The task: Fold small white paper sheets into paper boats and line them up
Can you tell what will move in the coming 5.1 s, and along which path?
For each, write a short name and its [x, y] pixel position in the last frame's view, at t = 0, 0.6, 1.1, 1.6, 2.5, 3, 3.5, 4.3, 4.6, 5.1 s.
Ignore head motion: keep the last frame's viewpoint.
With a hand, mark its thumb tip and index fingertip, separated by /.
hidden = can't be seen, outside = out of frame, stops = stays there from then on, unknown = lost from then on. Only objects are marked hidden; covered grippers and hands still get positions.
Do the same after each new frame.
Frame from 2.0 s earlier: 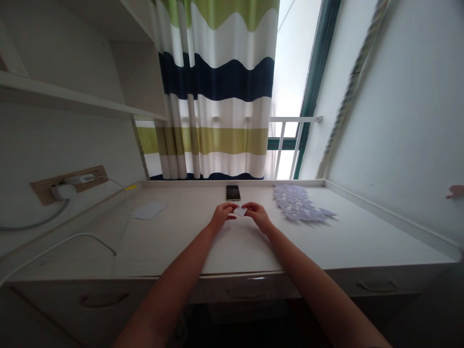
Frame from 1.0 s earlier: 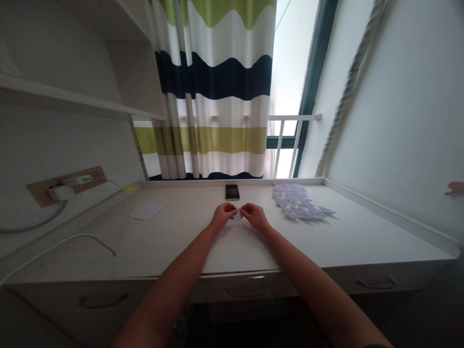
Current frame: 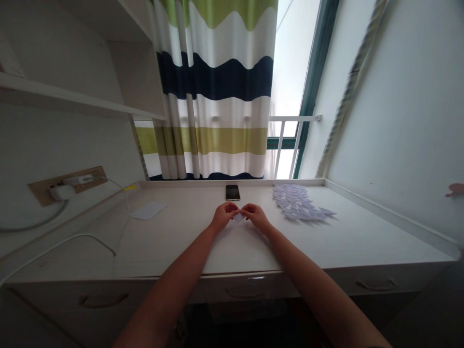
small white folded paper sheet: [239, 217] [239, 210] [240, 208] [240, 209] [241, 206] [240, 209] [240, 211] [240, 208] [239, 208] [237, 210]

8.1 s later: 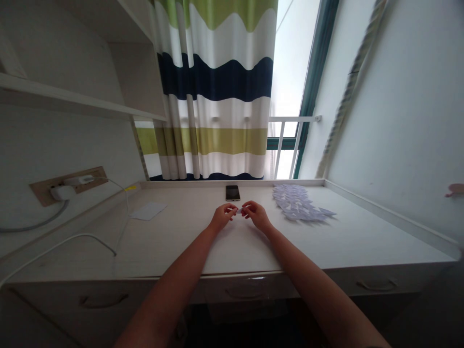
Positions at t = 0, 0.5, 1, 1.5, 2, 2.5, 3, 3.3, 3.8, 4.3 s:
left hand: [239, 210]/[238, 211] [243, 216]/[239, 213] [243, 218]/[240, 213] [243, 216]/[239, 208] [245, 217]/[241, 212] [240, 212]/[240, 208] stops

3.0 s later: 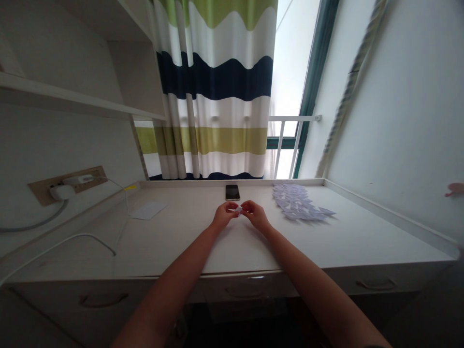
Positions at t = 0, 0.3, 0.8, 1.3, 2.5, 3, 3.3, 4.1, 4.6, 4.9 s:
left hand: [242, 213]/[237, 207] [243, 215]/[239, 211] [243, 212]/[239, 213] [242, 212]/[240, 213] [240, 212]/[238, 212] [240, 209]/[238, 210] [239, 209]/[238, 210] [237, 205]/[236, 204] [240, 209]/[237, 208] [241, 211]/[237, 209]

